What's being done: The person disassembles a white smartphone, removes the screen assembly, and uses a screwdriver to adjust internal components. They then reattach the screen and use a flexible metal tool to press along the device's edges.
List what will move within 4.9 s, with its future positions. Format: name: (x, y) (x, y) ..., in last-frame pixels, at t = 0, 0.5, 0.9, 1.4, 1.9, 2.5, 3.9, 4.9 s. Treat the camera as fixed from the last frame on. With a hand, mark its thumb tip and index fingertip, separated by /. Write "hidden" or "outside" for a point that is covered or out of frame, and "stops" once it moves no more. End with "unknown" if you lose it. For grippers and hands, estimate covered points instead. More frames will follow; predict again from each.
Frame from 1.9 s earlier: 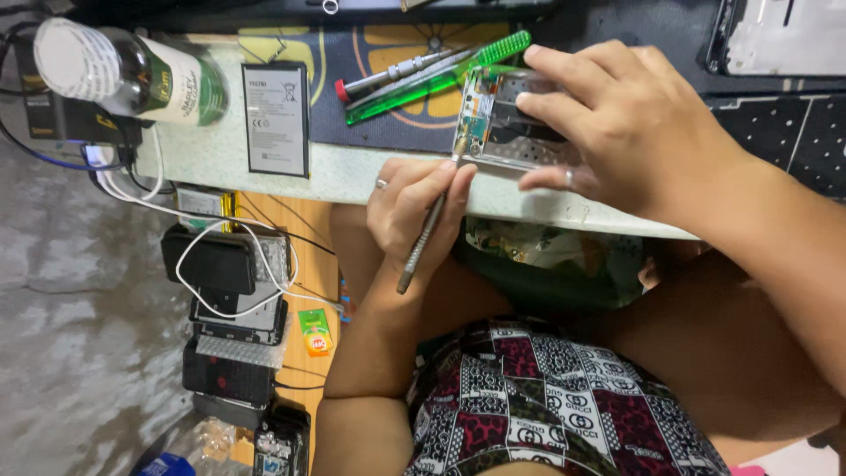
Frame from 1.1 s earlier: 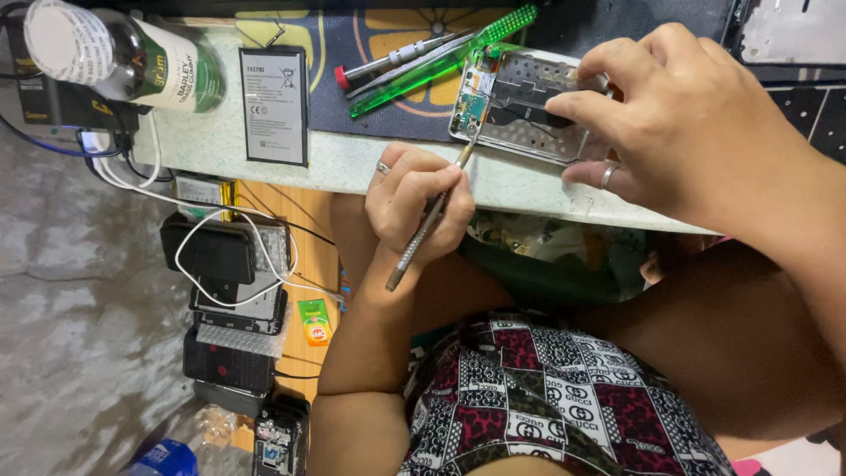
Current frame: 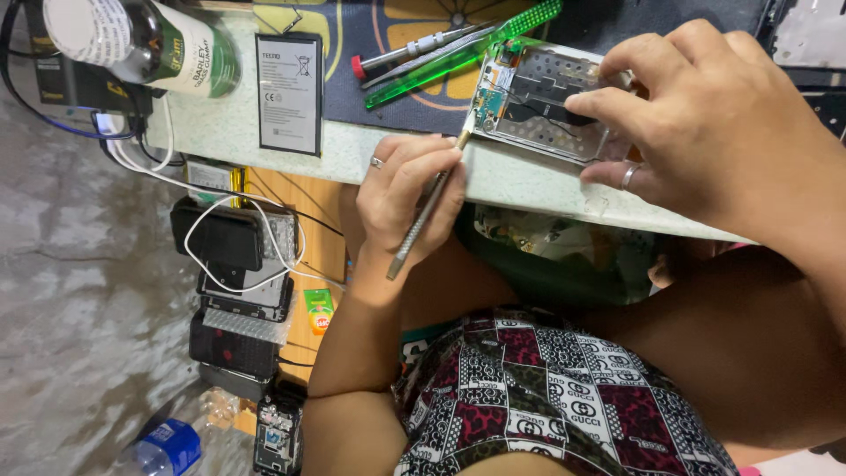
white smartphone: (584, 111) (584, 110) (585, 111) (588, 112) (589, 113) (593, 122) (604, 124) (601, 124)
metal craft knife: (430, 205) (423, 213) (449, 216) (450, 220) (437, 212) (440, 212) (439, 196) (460, 214)
left hand: (464, 163)/(449, 151) (458, 173)/(451, 161) (465, 172)/(468, 167) (469, 177)/(471, 170) (473, 162)/(461, 161) (472, 165)/(458, 164) (481, 151)/(467, 139) (483, 153)/(477, 150)
right hand: (597, 177)/(582, 104) (596, 178)/(578, 109) (601, 177)/(578, 110) (608, 175)/(580, 112) (611, 175)/(583, 110) (620, 189)/(580, 121) (633, 186)/(589, 127) (635, 183)/(584, 128)

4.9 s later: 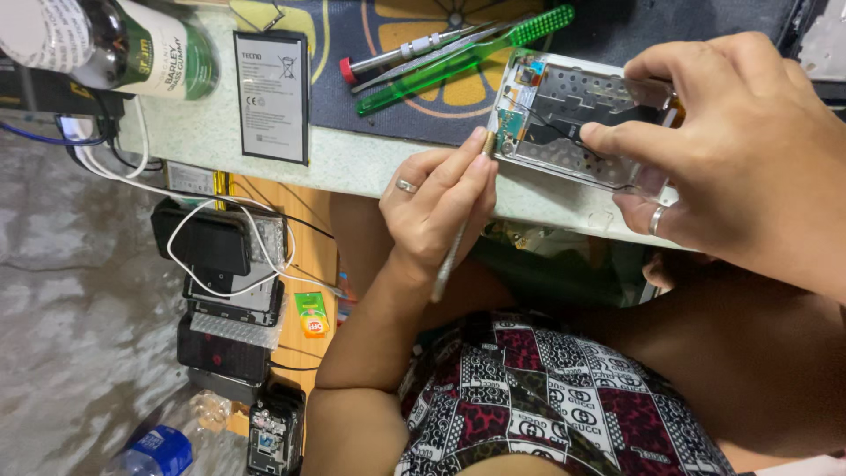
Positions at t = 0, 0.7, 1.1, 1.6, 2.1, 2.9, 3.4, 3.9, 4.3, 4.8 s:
white smartphone: (612, 130) (613, 131) (613, 123) (615, 120) (614, 119) (611, 117) (609, 114) (608, 116) (615, 112) (613, 110)
metal craft knife: (463, 222) (430, 196) (397, 135) (401, 130) (398, 95) (395, 96) (392, 143) (418, 218) (461, 234) (474, 223)
left hand: (487, 158)/(482, 157) (477, 147)/(467, 137) (457, 108)/(449, 119) (447, 108)/(438, 109) (423, 96)/(389, 81) (422, 90)/(388, 83) (419, 134)/(388, 119) (448, 192)/(435, 189) (483, 202)/(474, 206) (491, 199)/(482, 206)
right hand: (645, 192)/(594, 134) (646, 194)/(602, 132) (641, 195)/(599, 136) (575, 183)/(577, 106) (542, 168)/(514, 98) (543, 168)/(522, 106) (550, 172)/(545, 118) (552, 168)/(543, 116) (556, 164)/(548, 110) (558, 164)/(550, 113)

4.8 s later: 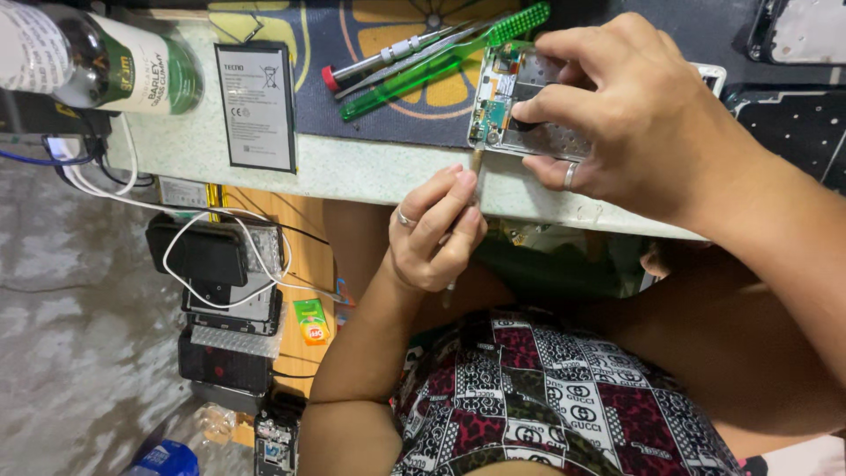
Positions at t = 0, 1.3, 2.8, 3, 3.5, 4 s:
metal craft knife: (463, 225) (452, 232) (433, 237) (431, 237) (436, 242) (455, 220)
left hand: (479, 200)/(469, 208) (469, 207)/(457, 218) (456, 203)/(440, 210) (457, 202)/(439, 209) (466, 212)/(447, 215) (489, 176)/(460, 183)

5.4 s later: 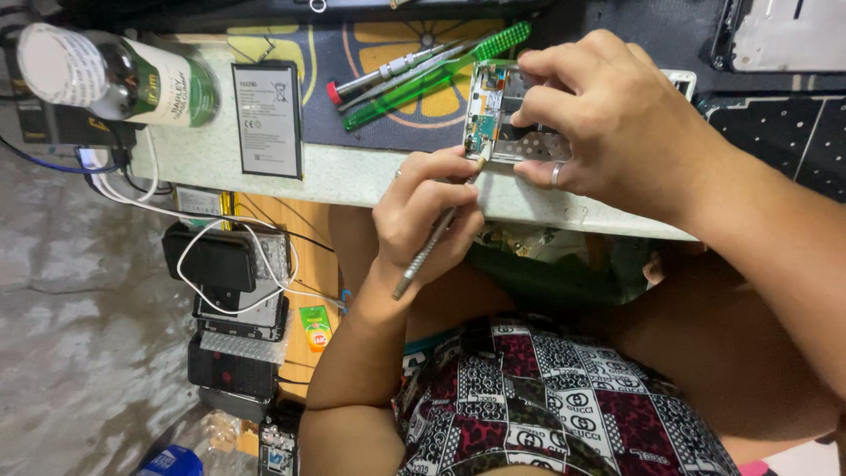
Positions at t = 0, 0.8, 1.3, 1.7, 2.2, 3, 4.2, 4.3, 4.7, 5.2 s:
metal craft knife: (440, 226) (470, 229) (468, 233) (489, 230) (402, 175) (417, 69) (453, 203) (419, 174) (393, 100) (382, 106)
left hand: (478, 195)/(466, 189) (493, 195)/(491, 192) (491, 187)/(487, 186) (504, 193)/(502, 199) (444, 147)/(432, 145) (452, 63)/(417, 33) (500, 164)/(461, 172) (467, 144)/(442, 153) (429, 88)/(400, 88) (409, 85)/(384, 86)
right hand: (529, 171)/(531, 119) (530, 168)/(532, 116) (530, 170)/(533, 117) (532, 168)/(533, 115) (532, 169)/(517, 108) (534, 174)/(519, 114) (529, 171)/(515, 123) (529, 171)/(517, 122) (532, 172)/(519, 125) (535, 174)/(521, 117)

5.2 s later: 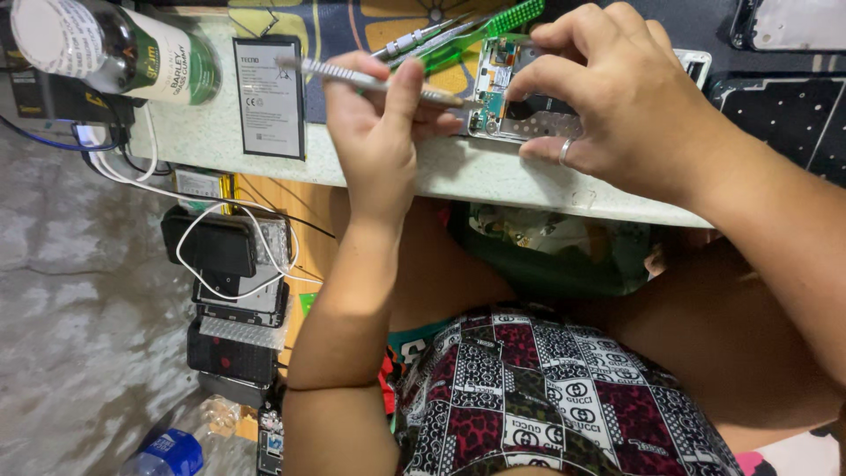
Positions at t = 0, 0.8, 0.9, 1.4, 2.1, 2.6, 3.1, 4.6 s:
white smartphone: (587, 99) (581, 87) (580, 87) (585, 87) (585, 87) (573, 88) (573, 90) (566, 98)
metal craft knife: (379, 85) (416, 158) (413, 160) (415, 145) (426, 140) (473, 156) (482, 161) (462, 128)
left hand: (407, 62)/(382, 64) (460, 125)/(436, 114) (459, 123)/(439, 110) (460, 121)/(446, 103) (459, 118)/(457, 109) (517, 141)/(506, 127) (508, 140)/(509, 127) (482, 105)/(470, 92)
right hand: (536, 157)/(523, 96) (519, 145)/(526, 88) (523, 132)/(532, 81) outside/(781, 5) (730, 18)/outside (648, 97)/(622, 78) (667, 97)/(620, 84) (620, 86)/(623, 31)

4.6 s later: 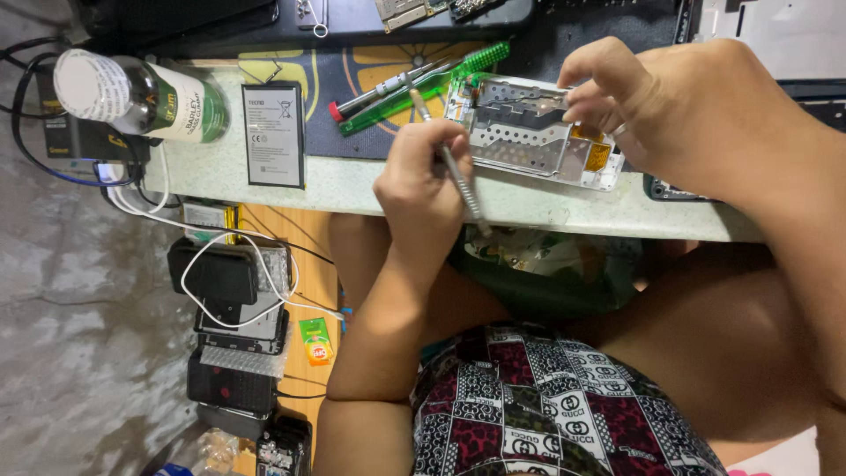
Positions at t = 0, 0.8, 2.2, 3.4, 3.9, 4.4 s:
white smartphone: (535, 131) (538, 131) (543, 135) (537, 131) (534, 100) (541, 116)
metal craft knife: (448, 159) (436, 161) (438, 166) (421, 165) (396, 159) (406, 156)
left hand: (465, 139)/(453, 128) (463, 138)/(440, 127) (465, 142)/(444, 129) (448, 137)/(432, 132) (434, 147)/(401, 122) (437, 140)/(414, 120)
right hand: (582, 120)/(579, 76) (620, 122)/(585, 109) (630, 104)/(595, 47) (586, 198)/(565, 159) (619, 142)/(581, 108) (625, 69)/(602, 69)

